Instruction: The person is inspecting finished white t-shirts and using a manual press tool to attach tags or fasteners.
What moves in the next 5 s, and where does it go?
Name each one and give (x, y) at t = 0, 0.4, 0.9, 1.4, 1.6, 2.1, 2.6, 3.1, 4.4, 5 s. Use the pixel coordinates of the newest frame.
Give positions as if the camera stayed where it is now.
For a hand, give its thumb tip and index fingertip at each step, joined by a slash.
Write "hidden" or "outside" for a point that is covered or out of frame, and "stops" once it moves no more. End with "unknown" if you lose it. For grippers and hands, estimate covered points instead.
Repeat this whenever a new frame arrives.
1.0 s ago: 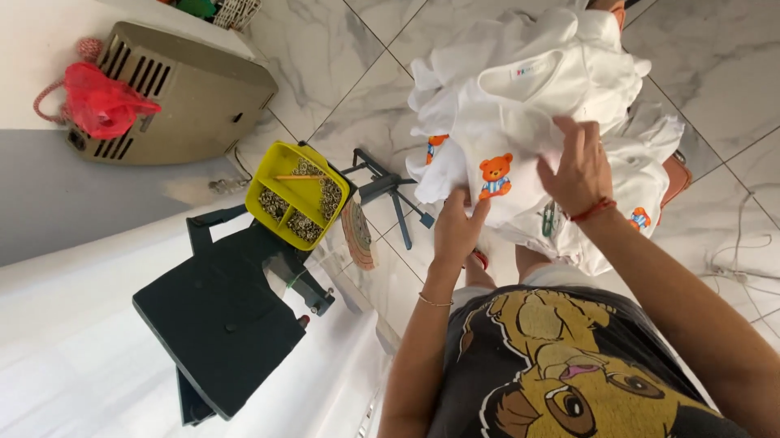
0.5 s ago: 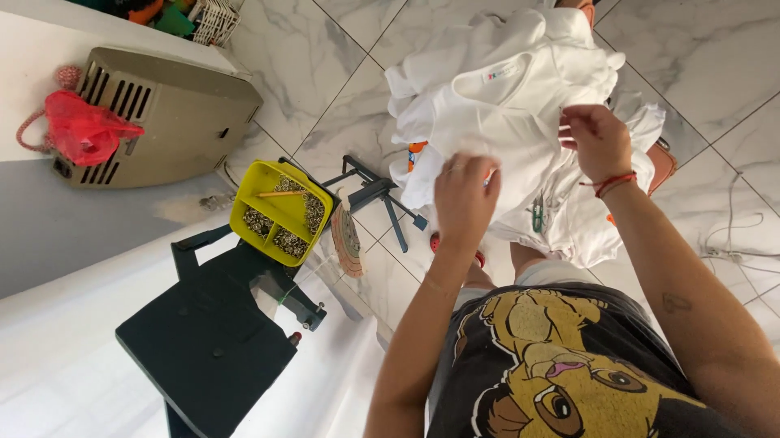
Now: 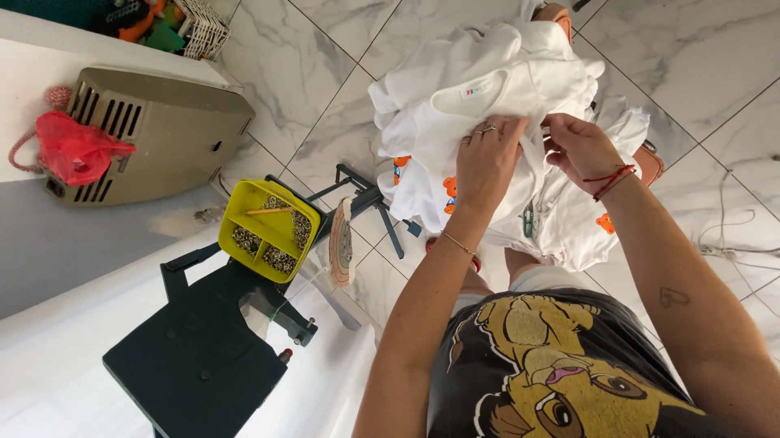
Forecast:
white baby shirt with teddy bear print: (506, 146) (509, 149) (506, 146) (499, 145) (498, 146) (495, 144) (491, 143) (483, 141) (330, 350) (319, 394)
left hand: (518, 139)/(522, 120) (515, 137)/(514, 117) (536, 144)/(528, 134) (549, 148)/(531, 133) (549, 146)/(532, 144) (548, 147)/(531, 143) (554, 148)/(531, 141) (547, 164)/(527, 153) (322, 385)/(327, 378) (325, 408)/(333, 399)
right hand: (554, 120)/(539, 122) (567, 126)/(562, 126) (558, 139)/(555, 136) (556, 142)/(556, 136) (554, 145)/(554, 135) (554, 142)/(552, 134) (558, 142)/(550, 136) (546, 152)/(551, 145) (334, 311)/(333, 307) (238, 233)/(254, 230)

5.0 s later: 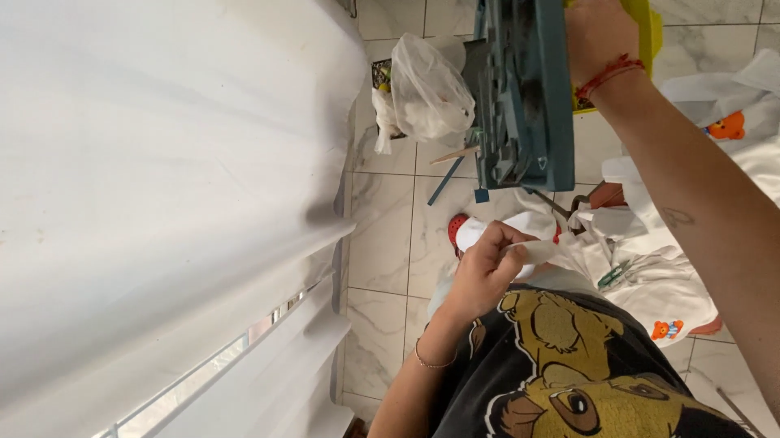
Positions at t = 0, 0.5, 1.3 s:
white baby shirt with teddy bear print: (518, 235) (504, 227) (521, 224)
left hand: (518, 251)/(521, 252) (494, 234)/(498, 234) (502, 229)/(504, 232)
right hand: (546, 25)/(557, 40) (533, 179)/(544, 198) (581, 83)/(586, 83)

